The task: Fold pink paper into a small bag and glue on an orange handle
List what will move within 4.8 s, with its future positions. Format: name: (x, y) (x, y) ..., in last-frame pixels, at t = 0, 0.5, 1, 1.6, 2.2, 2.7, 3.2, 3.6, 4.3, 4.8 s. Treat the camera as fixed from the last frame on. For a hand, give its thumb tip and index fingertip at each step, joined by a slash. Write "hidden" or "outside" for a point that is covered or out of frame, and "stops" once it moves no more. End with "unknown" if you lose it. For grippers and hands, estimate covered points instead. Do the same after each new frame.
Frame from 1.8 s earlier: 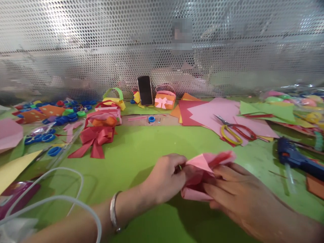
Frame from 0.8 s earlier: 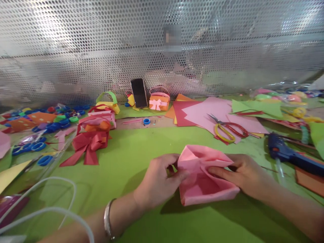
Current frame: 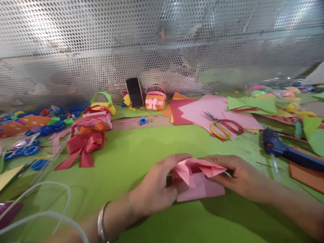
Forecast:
pink folded paper: (198, 180) (209, 189) (204, 181) (192, 167) (192, 170) (196, 187) (202, 206) (207, 222) (197, 231) (202, 232)
left hand: (185, 183)/(195, 161) (190, 199)/(213, 193) (190, 195)/(203, 191) (192, 186)/(172, 139) (188, 183)/(180, 146) (207, 203)/(192, 179) (195, 178)/(198, 163) (197, 164)/(181, 184) (214, 196)/(181, 198) (195, 170)/(184, 189)
right hand: (204, 173)/(190, 162) (207, 175)/(197, 173) (216, 167)/(200, 167) (204, 166)/(200, 155) (208, 181)/(195, 159) (220, 183)/(198, 168) (223, 189)/(225, 194) (214, 174)/(203, 168) (199, 202)/(201, 192) (188, 193)/(194, 187)

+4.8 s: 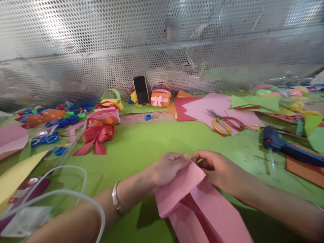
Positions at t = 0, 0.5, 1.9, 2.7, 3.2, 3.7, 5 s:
pink folded paper: (198, 205) (202, 203) (196, 186) (187, 171) (185, 169) (185, 170) (184, 165)
left hand: (195, 157)/(185, 173) (198, 180)/(188, 171) (170, 193)/(179, 198) (180, 181)/(175, 158) (185, 191)/(184, 196) (174, 187)/(173, 188) (173, 172)/(173, 176)
right hand: (188, 176)/(193, 172) (193, 166)/(194, 166) (207, 184)/(204, 193) (196, 175)/(208, 178) (201, 175)/(199, 171) (207, 183)/(196, 185) (193, 167)/(205, 177)

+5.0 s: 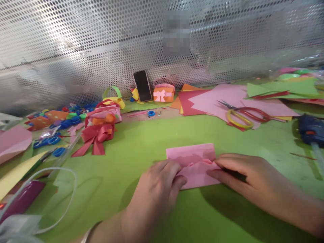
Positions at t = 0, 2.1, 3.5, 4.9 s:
pink folded paper: (193, 166) (194, 160) (200, 179) (197, 170)
left hand: (180, 175)/(180, 181) (175, 159)/(179, 146) (181, 190)/(182, 191) (183, 170)/(186, 160)
right hand: (206, 169)/(222, 181) (208, 168)/(207, 156) (219, 170)/(228, 175) (228, 156)/(234, 166)

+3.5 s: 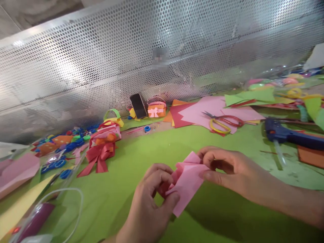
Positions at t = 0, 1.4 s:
pink folded paper: (187, 181) (184, 173)
left hand: (174, 193)/(174, 193) (171, 174)/(177, 167)
right hand: (198, 171)/(208, 174) (202, 159)/(211, 167)

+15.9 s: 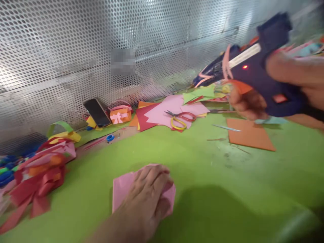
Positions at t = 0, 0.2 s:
dark blue hot glue gun: (253, 68) (260, 95)
left hand: (165, 196)/(172, 183) (168, 197)/(171, 167)
right hand: (255, 68)/(228, 85) (255, 100)/(264, 101)

